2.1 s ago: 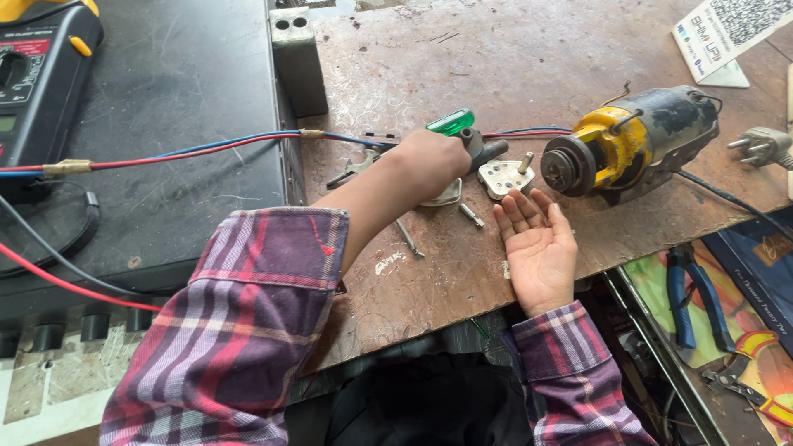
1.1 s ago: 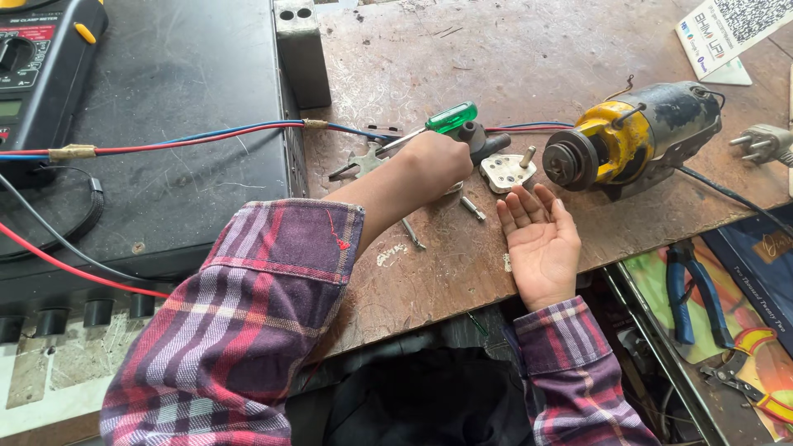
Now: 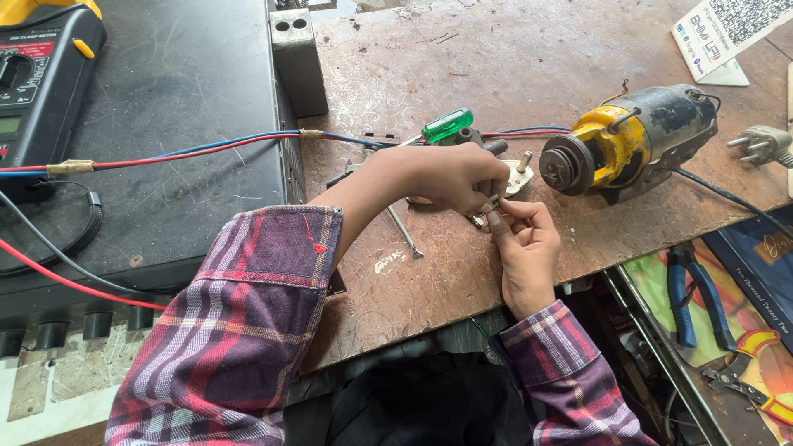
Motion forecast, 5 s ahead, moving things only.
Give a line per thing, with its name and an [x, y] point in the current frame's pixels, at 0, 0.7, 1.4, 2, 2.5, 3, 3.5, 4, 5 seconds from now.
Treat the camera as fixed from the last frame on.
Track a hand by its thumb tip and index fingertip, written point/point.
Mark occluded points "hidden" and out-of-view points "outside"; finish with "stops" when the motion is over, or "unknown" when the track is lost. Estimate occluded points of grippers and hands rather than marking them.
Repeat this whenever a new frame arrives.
metal plug pin: [491, 204] [497, 198] [497, 195] [503, 195] stops
left hand: [481, 208]/[491, 201] [481, 207]/[486, 191] [475, 197]/[483, 189] [485, 193]/[491, 187] stops
right hand: [492, 215]/[505, 202] [498, 208]/[506, 195] [513, 204]/[519, 194] [517, 204]/[525, 195] [516, 206]/[526, 197] [516, 206]/[526, 198] [515, 207]/[525, 199] [520, 205]/[526, 199] [523, 204]/[527, 204]

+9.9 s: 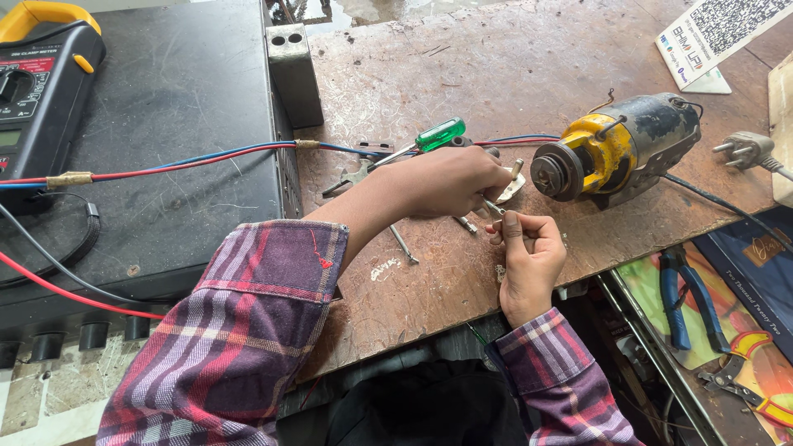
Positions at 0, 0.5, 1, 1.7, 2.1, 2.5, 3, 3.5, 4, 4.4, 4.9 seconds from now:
metal plug pin: [494, 208] [498, 208] [505, 210] [508, 211] [509, 211] [510, 213] [510, 207] [505, 213] [498, 210] hidden hidden
left hand: [475, 203]/[478, 198] [487, 209]/[486, 199] [502, 222]/[498, 202] [511, 220]/[501, 205] [507, 220]/[499, 208] [506, 227]/[497, 206] [506, 219]/[497, 203] [493, 220]/[494, 207] [482, 209]/[487, 205] [438, 164]/[440, 169] [459, 203]/[465, 199]
right hand: [510, 216]/[513, 219] [522, 209]/[514, 225] [528, 210]/[520, 222] [527, 212]/[518, 222] [525, 211]/[517, 221] [526, 210]/[517, 221] [523, 211]/[516, 222] [521, 210]/[517, 216] [509, 211]/[513, 209] [493, 211]/[524, 192] [506, 205]/[536, 190]

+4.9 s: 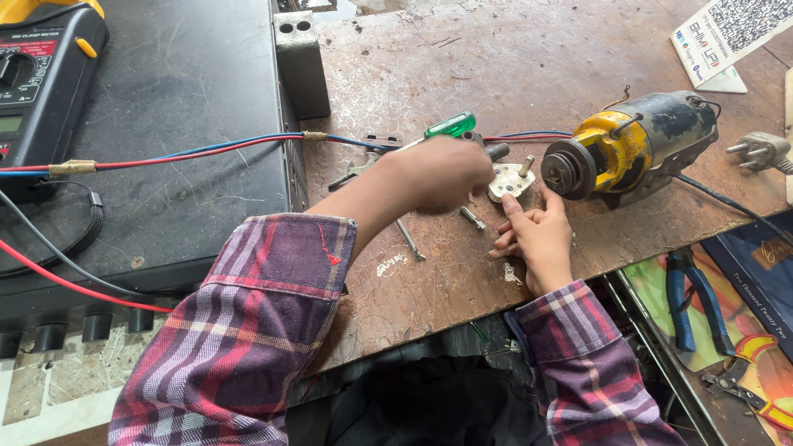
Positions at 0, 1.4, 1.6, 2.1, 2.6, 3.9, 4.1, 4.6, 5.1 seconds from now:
white plug base: [509, 181] [491, 199] [483, 204] [468, 219] [451, 231] [478, 217] [480, 216] stops
green-handled screwdriver: [441, 129] [441, 129] [441, 129] [441, 129] [424, 133] [420, 125] stops
flat black metal wrench: [382, 141] hidden hidden hidden hidden [491, 175] [494, 180] [506, 195] [524, 196]
left hand: [461, 199]/[467, 194] [425, 148]/[427, 153] [404, 139]/[409, 142] [386, 125]/[390, 126] [396, 157]/[385, 137] [472, 166]/[489, 156] [476, 171]/[494, 161] [492, 191]/[512, 180] [507, 181]/[516, 171]
right hand: [508, 201]/[537, 186] [478, 219]/[509, 194] [473, 226]/[499, 196] [465, 245]/[482, 204] [457, 258]/[471, 213] [461, 245]/[498, 194] [461, 247]/[490, 203] [461, 244]/[492, 205] [457, 235]/[492, 208]

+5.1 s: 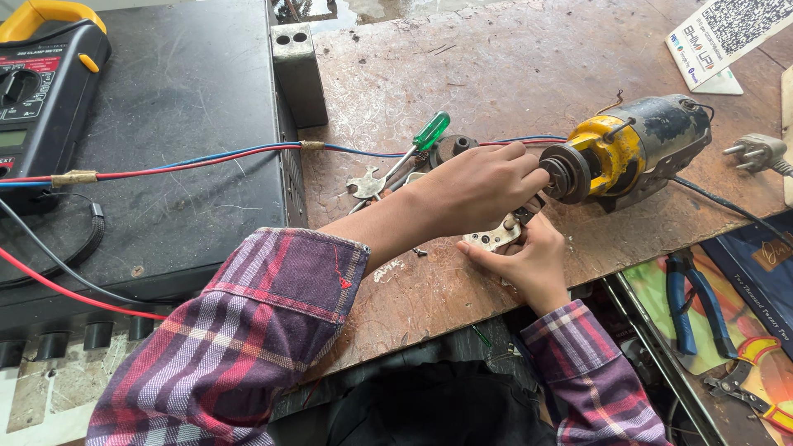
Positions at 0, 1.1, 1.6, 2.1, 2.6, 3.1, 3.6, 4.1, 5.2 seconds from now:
white plug base: [493, 234] [501, 241] [502, 242] [505, 241] [509, 243] [512, 243] [512, 242] [512, 240] [502, 233]
left hand: [512, 193]/[521, 183] [534, 218]/[520, 201] [538, 217]/[525, 201] [543, 214]/[528, 201] [546, 219]/[534, 205] [550, 217]/[534, 203] [549, 217]/[535, 205] [541, 199]/[518, 202] [525, 189]/[537, 172]
right hand: [464, 245]/[497, 218] [466, 246]/[496, 217] [466, 244]/[496, 212] [466, 244]/[493, 218] [469, 244]/[498, 217] [466, 242]/[496, 218] [467, 244]/[499, 221] [475, 233]/[508, 213] [472, 237]/[511, 214]

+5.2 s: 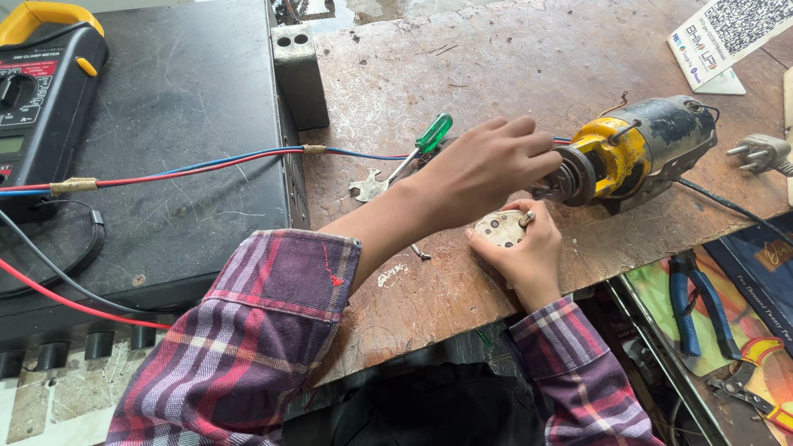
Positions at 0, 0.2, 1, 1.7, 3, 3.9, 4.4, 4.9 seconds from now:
white plug base: [502, 229] [502, 230] [486, 240] [478, 239] [460, 250] [484, 244] [488, 233] [481, 239]
flat black metal wrench: [540, 190] [530, 193] [514, 210] [501, 223] hidden [363, 175] stops
left hand: [526, 183]/[538, 165] [525, 188]/[538, 178] [503, 211]/[500, 215] [499, 203]/[512, 196] [375, 184]/[367, 149] [482, 229]/[505, 216] [481, 217]/[498, 208] [493, 225]/[479, 213]
right hand: [472, 233]/[511, 209] [471, 239]/[506, 211] [459, 253]/[474, 226] [450, 253]/[479, 221] [434, 261]/[463, 220] [455, 243]/[486, 213] [487, 221]/[495, 208] [481, 228]/[482, 224]

